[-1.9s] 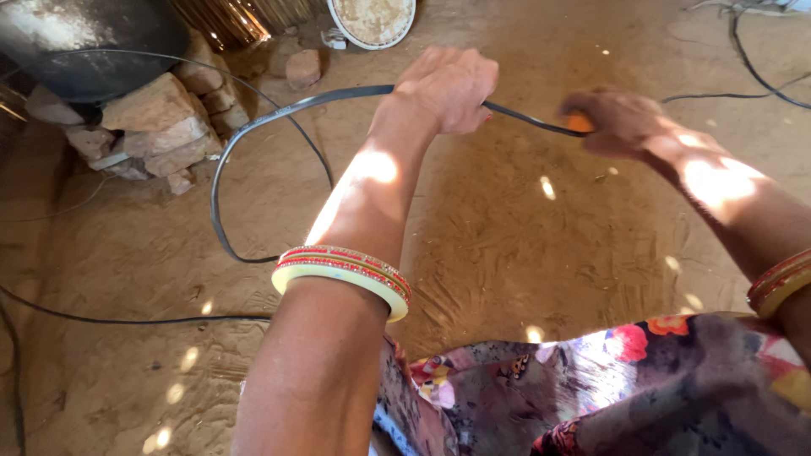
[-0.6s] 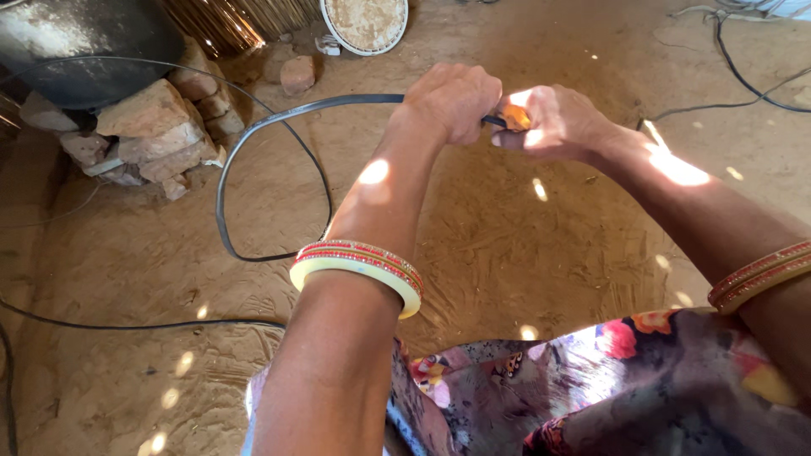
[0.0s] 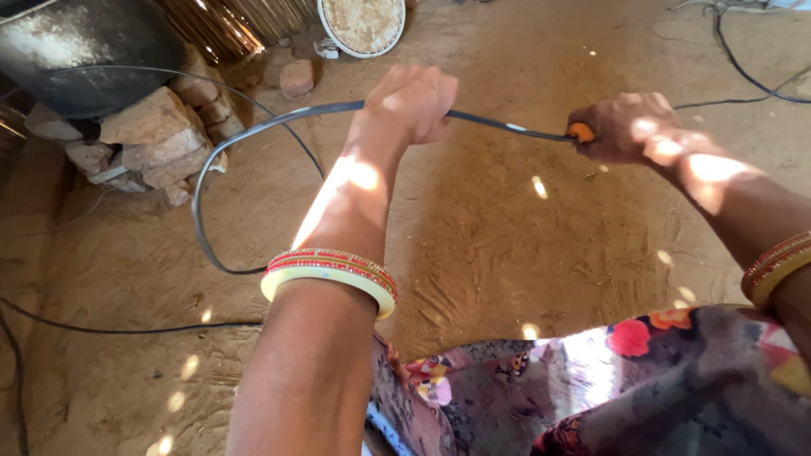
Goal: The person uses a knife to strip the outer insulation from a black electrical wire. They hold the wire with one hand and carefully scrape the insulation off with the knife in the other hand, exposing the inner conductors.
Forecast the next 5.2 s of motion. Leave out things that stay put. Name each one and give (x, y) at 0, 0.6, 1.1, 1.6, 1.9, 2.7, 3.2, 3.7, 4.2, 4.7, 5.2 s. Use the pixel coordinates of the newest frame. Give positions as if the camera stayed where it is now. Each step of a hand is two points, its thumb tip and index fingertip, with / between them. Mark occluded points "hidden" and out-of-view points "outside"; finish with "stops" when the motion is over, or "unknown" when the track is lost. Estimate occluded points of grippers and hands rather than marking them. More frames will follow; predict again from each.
black electrical wire: (348, 106) (396, 116) (368, 98) (328, 113) (376, 134) (367, 147) (356, 118) (368, 162) (362, 170) (378, 192) (360, 180)
orange-handled knife: (580, 132) (517, 116) (604, 106) (562, 121) (514, 112) (615, 119) (532, 100) (531, 105) (578, 123) (561, 118) (605, 127)
left hand: (443, 117)/(440, 100) (484, 129)/(489, 125) (465, 105)/(467, 111) (403, 125)/(408, 126) (474, 137)/(475, 130) (482, 140)/(483, 137) (454, 111)/(457, 105) (493, 126)/(504, 121) (499, 127)/(502, 123) (525, 133)/(526, 134) (502, 130)/(504, 130)
right hand: (582, 142)/(576, 135) (526, 131)/(535, 124) (588, 122)/(587, 102) (569, 132)/(563, 130) (533, 128)/(526, 115) (605, 139)/(610, 128) (528, 124)/(536, 116) (529, 121)/(536, 112) (578, 139)/(579, 131) (556, 134)/(565, 127) (600, 145)/(598, 129)

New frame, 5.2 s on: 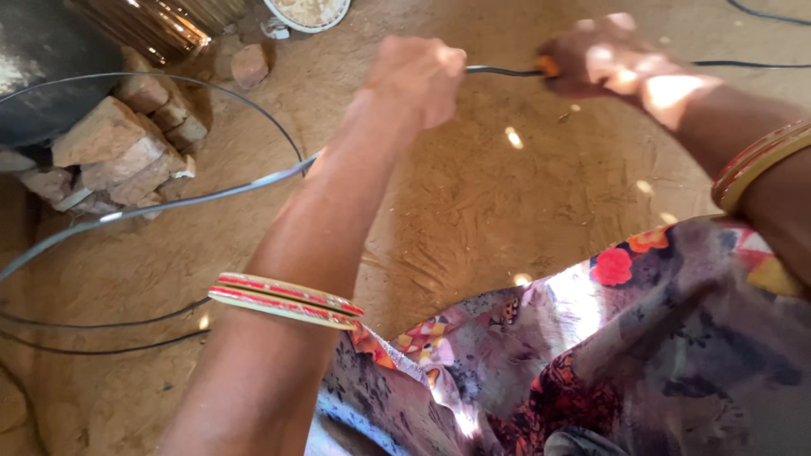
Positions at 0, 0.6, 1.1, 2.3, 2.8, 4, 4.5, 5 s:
black electrical wire: (298, 168) (322, 147) (299, 177) (242, 312) (321, 181) (239, 305) (224, 334) (301, 206)
orange-handled knife: (547, 65) (464, 71) (554, 56) (569, 61) hidden hidden (532, 71) (522, 75)
left hand: (431, 87)/(436, 88) (444, 80)/(439, 53) (446, 84)/(462, 79) (482, 99)/(484, 94) (448, 106)/(459, 99) (458, 111)/(465, 107) (459, 111)/(466, 111) (437, 118)/(462, 104)
right hand: (545, 85)/(541, 68) (463, 76)/(478, 67) (549, 77)/(549, 60) (566, 85)/(563, 62) (483, 97)/(488, 79) (493, 103)/(497, 91) (537, 90)/(528, 80) (481, 105)/(482, 90)

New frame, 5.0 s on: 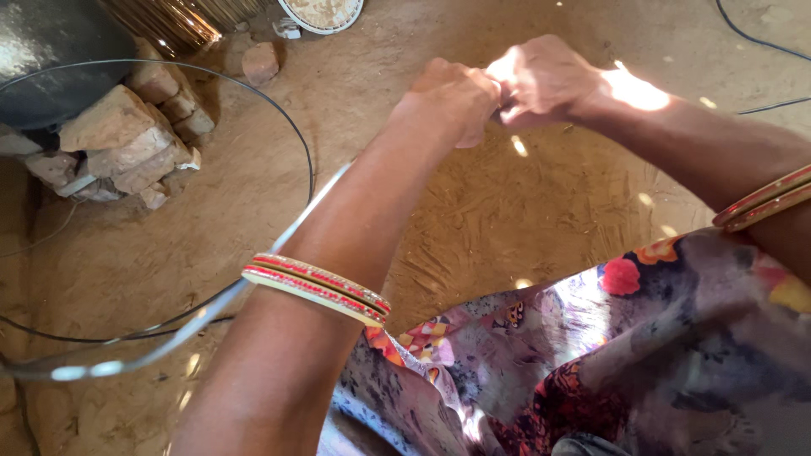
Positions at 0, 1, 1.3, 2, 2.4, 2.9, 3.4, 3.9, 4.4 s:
black electrical wire: (317, 199) (297, 165) (312, 177) (235, 306) (316, 163) (321, 162) (330, 130) (321, 140) (343, 140)
orange-handled knife: (542, 82) (523, 88) (531, 82) (552, 70) (546, 70) (539, 70) (541, 66) (542, 62) (497, 69)
left hand: (459, 118)/(484, 107) (434, 114)/(440, 116) (446, 117)/(454, 115) (472, 100)/(483, 99) (454, 107)/(462, 107) (455, 97)/(459, 100) (452, 98)/(454, 99) (449, 83)/(451, 92) (467, 87)/(471, 82)
right hand: (501, 110)/(502, 94) (534, 106)/(527, 98) (493, 103)/(491, 91) (562, 90)/(557, 80) (493, 91)/(485, 75) (543, 89)/(542, 84) (481, 88)/(469, 67) (546, 84)/(545, 82) (514, 86)/(499, 64)

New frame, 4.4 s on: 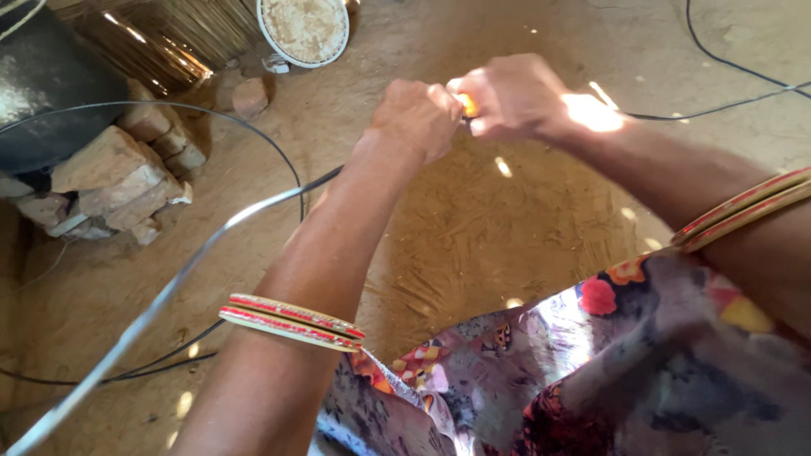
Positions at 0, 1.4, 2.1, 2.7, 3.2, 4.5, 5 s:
black electrical wire: (323, 179) (341, 130) (295, 119) (330, 124) (305, 126) (312, 128) (313, 120)
orange-handled knife: (466, 105) (466, 83) (532, 67) (468, 74) (555, 71) (535, 64) (446, 81)
left hand: (438, 124)/(442, 119) (435, 93)/(442, 91) (381, 90)/(387, 84) (427, 95)/(430, 91) (397, 97)/(408, 93) (396, 90)/(410, 89) (413, 105)/(428, 89)
right hand: (484, 120)/(468, 101) (465, 100)/(460, 85) (518, 86)/(524, 71) (451, 95)/(470, 76) (536, 93)/(550, 77) (521, 88)/(525, 74) (445, 92)/(452, 80)

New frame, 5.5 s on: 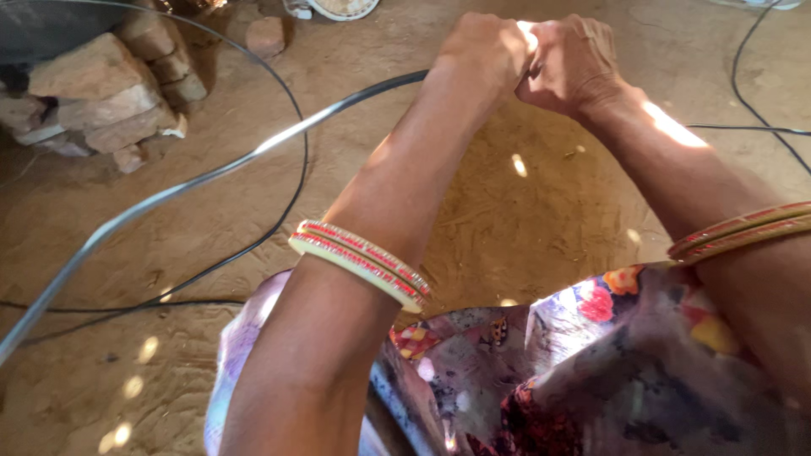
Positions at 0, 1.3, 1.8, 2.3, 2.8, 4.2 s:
black electrical wire: (399, 80) (386, 78) (382, 86) (358, 81) (386, 76) (384, 78)
orange-handled knife: hidden (530, 55) (612, 75) (602, 79) (528, 59) (530, 67)
left hand: (495, 70)/(505, 59) (493, 65)/(506, 62) (485, 65)/(500, 63) (468, 58)/(474, 61) (493, 65)/(504, 61) (492, 72)/(499, 73)
right hand: (523, 70)/(536, 62) (510, 74)/(527, 53) (585, 99)/(593, 88) (583, 102)/(587, 92) (513, 68)/(531, 63) (517, 75)/(552, 75)

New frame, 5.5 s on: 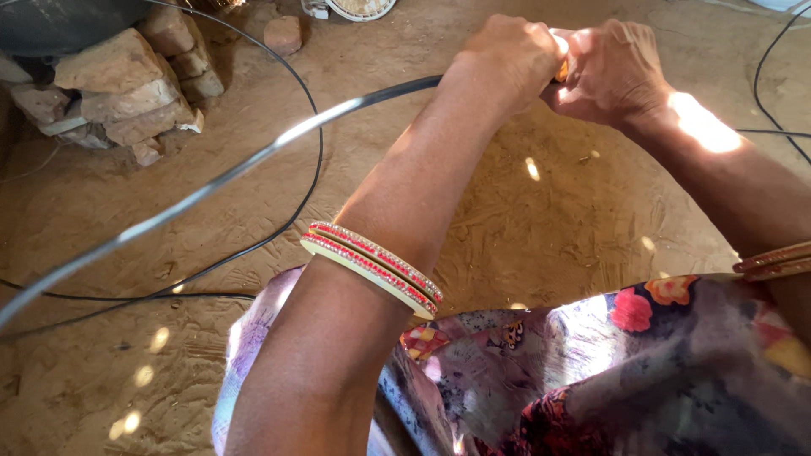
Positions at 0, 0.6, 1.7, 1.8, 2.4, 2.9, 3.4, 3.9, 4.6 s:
black electrical wire: (416, 85) (404, 75) (430, 50) (430, 52) (422, 59) (418, 69) (405, 53) (413, 67) (427, 60)
orange-handled knife: (561, 71) (626, 82) (632, 68) (649, 80) (573, 62) (591, 66) (571, 44) (557, 57) (606, 55)
left hand: (514, 85)/(532, 69) (503, 61)/(513, 69) (545, 51)/(550, 35) (548, 54)/(552, 42) (556, 49)/(558, 47) (515, 69)/(532, 61) (536, 44)/(545, 33) (540, 42)/(535, 53) (544, 59)/(557, 47)
right hand: (539, 85)/(561, 70) (605, 108)/(612, 96) (603, 90)/(613, 85) (617, 105)/(631, 96) (549, 78)/(576, 62) (572, 88)/(577, 80) (554, 85)/(558, 57) (531, 64)/(566, 45) (593, 72)/(599, 61)

